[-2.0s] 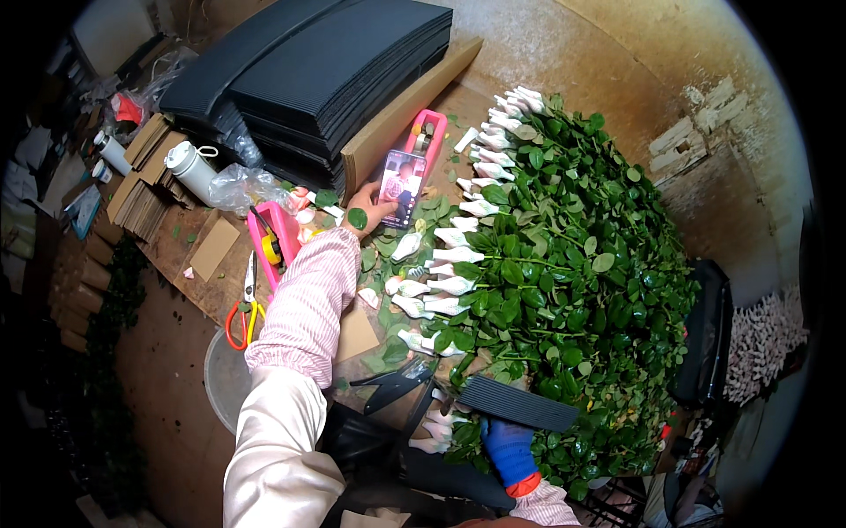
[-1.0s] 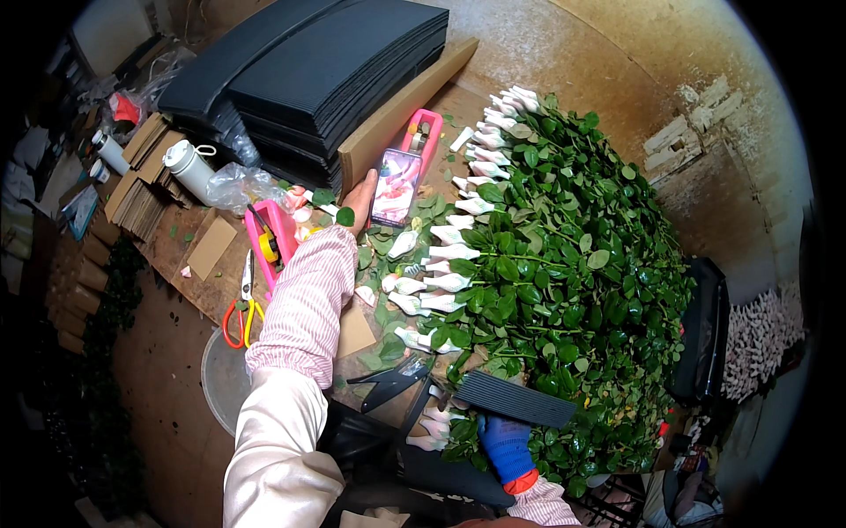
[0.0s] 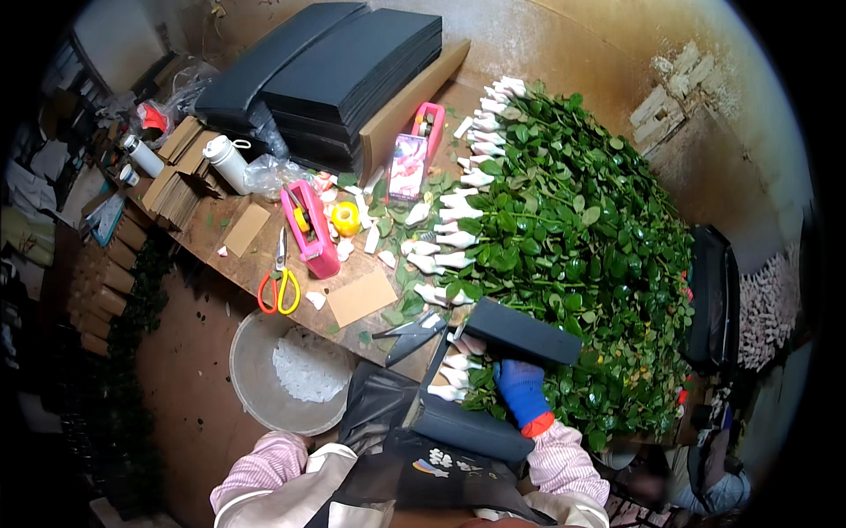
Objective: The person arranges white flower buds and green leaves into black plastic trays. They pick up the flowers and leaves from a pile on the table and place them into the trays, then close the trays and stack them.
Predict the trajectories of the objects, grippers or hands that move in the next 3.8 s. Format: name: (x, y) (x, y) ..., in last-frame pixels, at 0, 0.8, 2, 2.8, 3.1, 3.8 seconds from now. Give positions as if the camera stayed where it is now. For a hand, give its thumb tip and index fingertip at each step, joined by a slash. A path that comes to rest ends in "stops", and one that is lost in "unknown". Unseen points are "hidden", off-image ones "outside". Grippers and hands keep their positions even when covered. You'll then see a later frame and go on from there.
white foam bud sleeve: (465, 343) (457, 332) (419, 321) (398, 360) (408, 392) (396, 391)
white foam bud sleeve: (460, 362) (460, 362) (460, 362) (424, 335) (419, 370) (407, 385)
white foam bud sleeve: (455, 378) (455, 378) (455, 378) (455, 378) (455, 375) (436, 364)
left hand: (328, 425)/(329, 419) (466, 341)/(452, 344) (404, 315)/(404, 322) (407, 330)/(405, 335) (439, 374)/(424, 366) (414, 353)/(415, 360)
right hand: (496, 361)/(505, 346) (491, 364)/(501, 346) (489, 367)/(503, 358) (488, 380)/(504, 361) (477, 392)/(502, 372) (475, 388)/(501, 371)

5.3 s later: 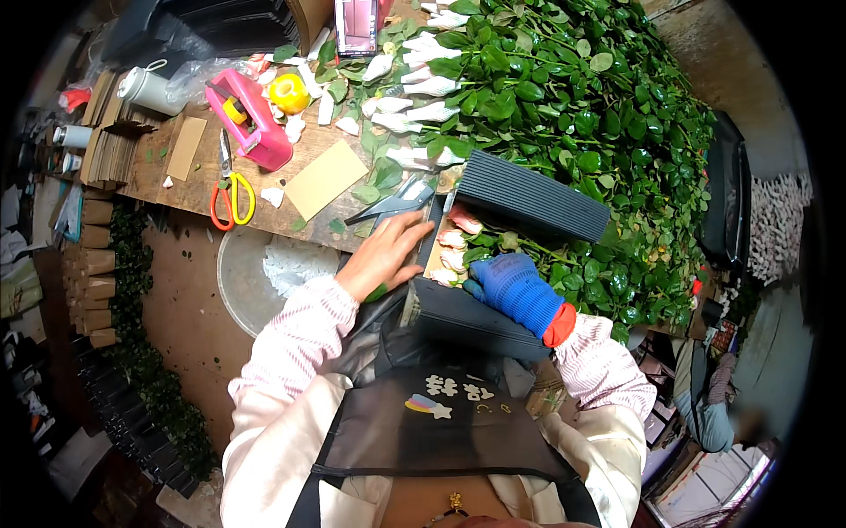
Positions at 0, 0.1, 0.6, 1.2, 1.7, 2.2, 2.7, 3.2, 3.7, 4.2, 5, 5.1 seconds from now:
left hand: (415, 269)/(427, 227) (421, 267)/(436, 220) (426, 275)/(442, 218) (443, 285)/(444, 216) (455, 267)/(446, 213) (451, 267)/(449, 221) (456, 251)/(449, 231) (453, 250)/(450, 232) (453, 248)/(441, 213) (460, 234)/(449, 213) (453, 238)/(438, 222) (454, 239)/(437, 221)
right hand: (469, 286)/(484, 280) (469, 286)/(484, 280) (455, 284)/(476, 280) (466, 269)/(474, 261) (471, 272)/(476, 262) (470, 255)/(478, 244) (470, 255)/(476, 242) (473, 231)/(485, 225) (483, 237)/(481, 226) (475, 241)/(475, 225) (475, 247)/(463, 216) (476, 247)/(468, 213)

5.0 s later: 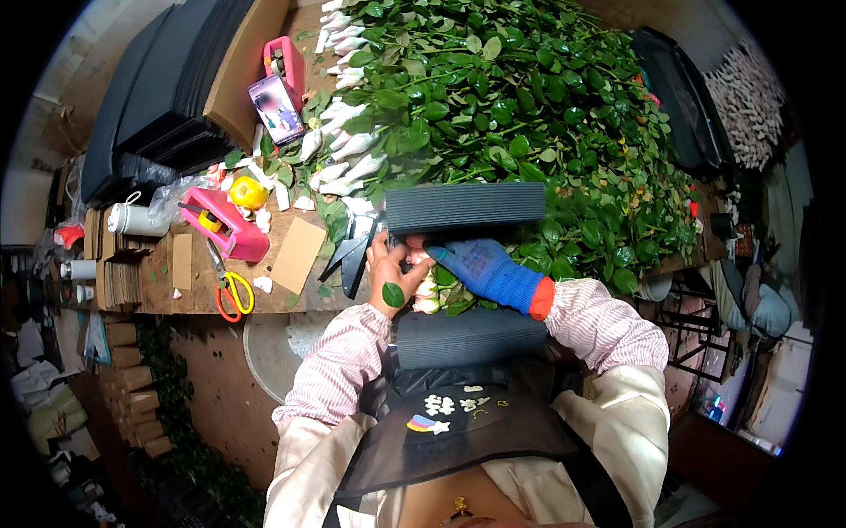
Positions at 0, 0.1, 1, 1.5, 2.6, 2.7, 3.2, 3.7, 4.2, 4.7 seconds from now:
black corrugated sheet: (176, 61) (176, 61) (176, 61) (176, 61) (466, 161) (468, 176) (460, 180) (465, 168) (451, 185) (451, 186)
brown cardboard piece: (297, 255) (297, 255) (297, 255) (297, 255) (297, 255) (297, 255) (297, 255) (297, 255) (293, 263) (282, 284)
left hand: (430, 267)/(413, 257) (431, 267)/(412, 257) (433, 258)/(401, 236) (208, 140)/(201, 130) (408, 267)/(405, 270) (407, 262)/(405, 268) (429, 283)/(420, 274) (462, 297)/(461, 253) (472, 297)/(472, 263) (468, 298)/(472, 272)
right hand: (449, 268)/(428, 244) (448, 267)/(430, 240) (456, 351)/(431, 316) (452, 340)/(433, 304) (536, 274)/(540, 274) (550, 279)/(560, 274) (473, 307)/(460, 297) (442, 251)/(426, 213) (319, 282)/(291, 254) (311, 295)/(292, 281)

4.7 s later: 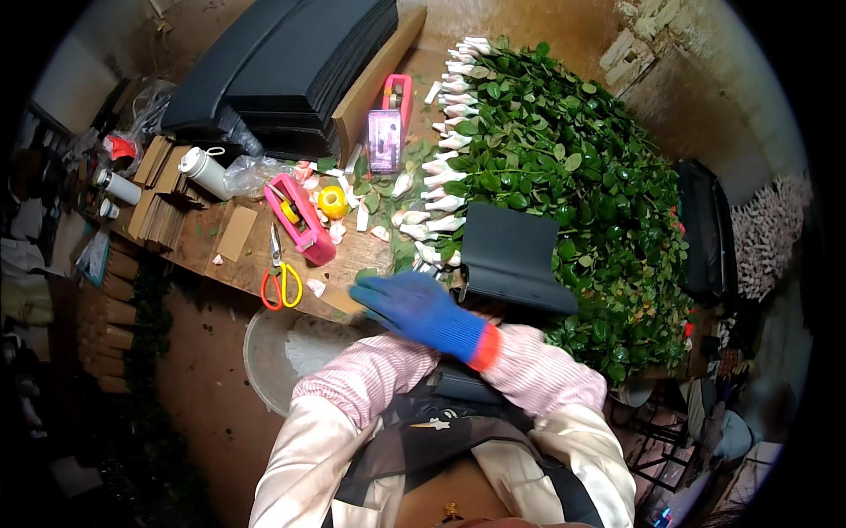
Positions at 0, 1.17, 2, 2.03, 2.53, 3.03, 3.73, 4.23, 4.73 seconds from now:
black corrugated sheet: (510, 264) (507, 265) (514, 264) (514, 262) (519, 271) (516, 270) (512, 271) (502, 268) (526, 278)
brown cardboard piece: (344, 294) (482, 340) (484, 335) (485, 334) (482, 349) (475, 347) (469, 341) (460, 337) (487, 331)
stack of cardboard pieces: (172, 169) (172, 169) (172, 169) (172, 169) (172, 165) (171, 169) (357, 302) (358, 260) (358, 260)
left hand: (489, 357)/(498, 337) (472, 347)/(478, 317) (196, 225)/(203, 224) (187, 219)/(198, 221) (152, 172)/(167, 179) (172, 177)/(168, 194) (344, 329)/(340, 316) (399, 320)/(393, 308) (458, 357)/(472, 322)
right hand: (376, 313)/(363, 296) (492, 330)/(511, 330) (495, 333)/(502, 311) (497, 333)/(503, 311) (505, 348)/(504, 318) (497, 347)/(496, 322) (475, 350)/(483, 314) (461, 350)/(470, 315) (541, 328)/(540, 297)

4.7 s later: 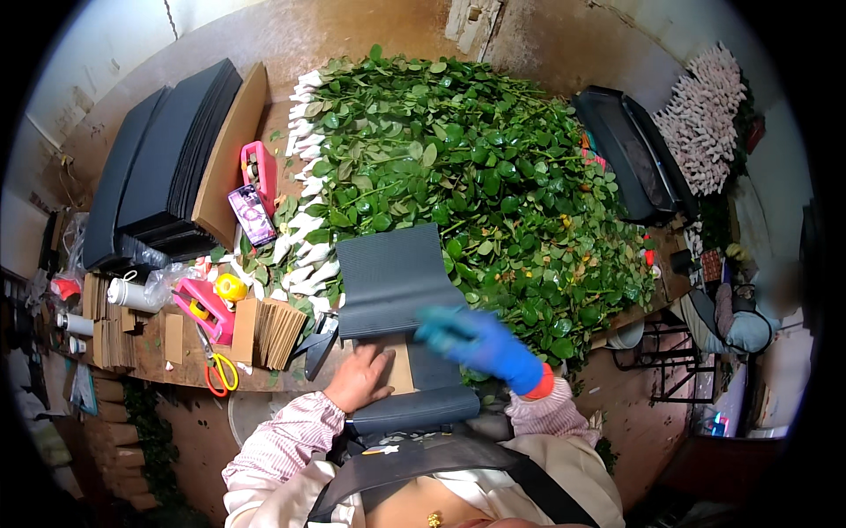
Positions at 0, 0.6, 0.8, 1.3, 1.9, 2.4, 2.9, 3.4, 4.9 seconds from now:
leafy rose with white sleeve: hidden hidden (406, 171) (451, 125) (479, 363) (482, 377) (470, 375) (471, 375) (461, 376)
leafy rose with white sleeve: hidden hidden hidden hidden hidden hidden (442, 243) (469, 229) (464, 362)
left hand: (389, 389)/(388, 352) (392, 392)/(394, 354) (392, 391)/(395, 355) (392, 380)/(395, 353) (395, 395)/(379, 342) (388, 399)/(390, 380) (393, 395)/(398, 380) (398, 393)/(400, 378) (395, 398)/(394, 368)
right hand: (440, 343)/(429, 312) (469, 256)/(462, 244) (440, 151)/(434, 138) (535, 164)/(514, 135) (548, 347)/(532, 339) (511, 316)/(508, 310) (506, 230)/(495, 213) (543, 237)/(537, 222) (452, 164)/(441, 157)

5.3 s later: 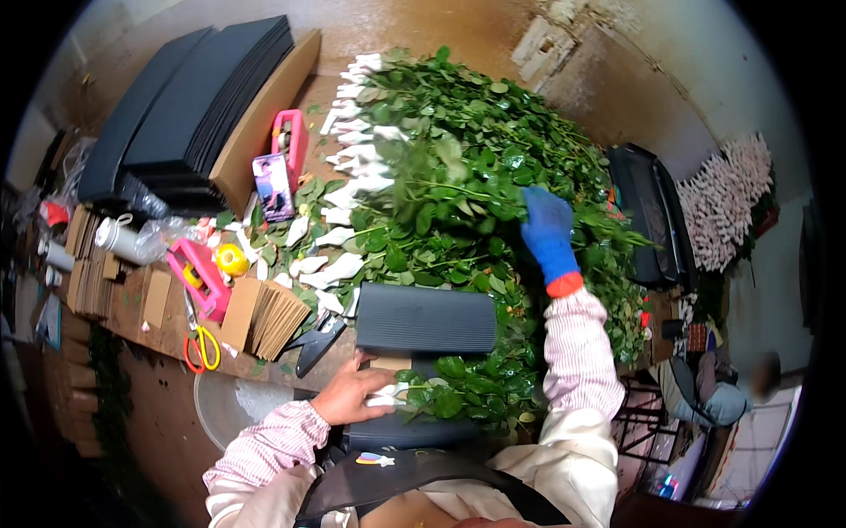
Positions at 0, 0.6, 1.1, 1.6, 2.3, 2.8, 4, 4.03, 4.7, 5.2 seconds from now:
leafy rose with white sleeve: (456, 193) (479, 237) (473, 360) (463, 385) (473, 380) (473, 380) hidden hidden hidden hidden
leafy rose with white sleeve: hidden hidden (473, 300) (473, 300) (695, 293) (527, 360) (473, 373) (473, 373) (473, 373) hidden
leafy rose with white sleeve: hidden hidden hidden hidden hidden hidden (588, 206) (548, 217) (457, 155) (457, 155)
leafy rose with white sleeve: hidden hidden hidden hidden hidden hidden (457, 221) (457, 221) (459, 191) (467, 389)
left hand: (392, 409)/(394, 383) (392, 395)/(392, 382) (391, 392)/(389, 371) (389, 395)/(392, 365) (389, 394)/(394, 365) (394, 392)/(399, 363) (391, 389)/(398, 360) (392, 390)/(398, 361) (394, 389)/(398, 367) (394, 373)/(390, 352)
right hand: (524, 225)/(519, 193) (550, 271)/(551, 251) (576, 352)/(563, 329) (540, 354)/(536, 335) (659, 314)/(663, 311) (590, 372)/(586, 350) (640, 287)/(643, 269) (606, 284)/(605, 266) (532, 201)/(527, 180) (564, 353)/(554, 340)

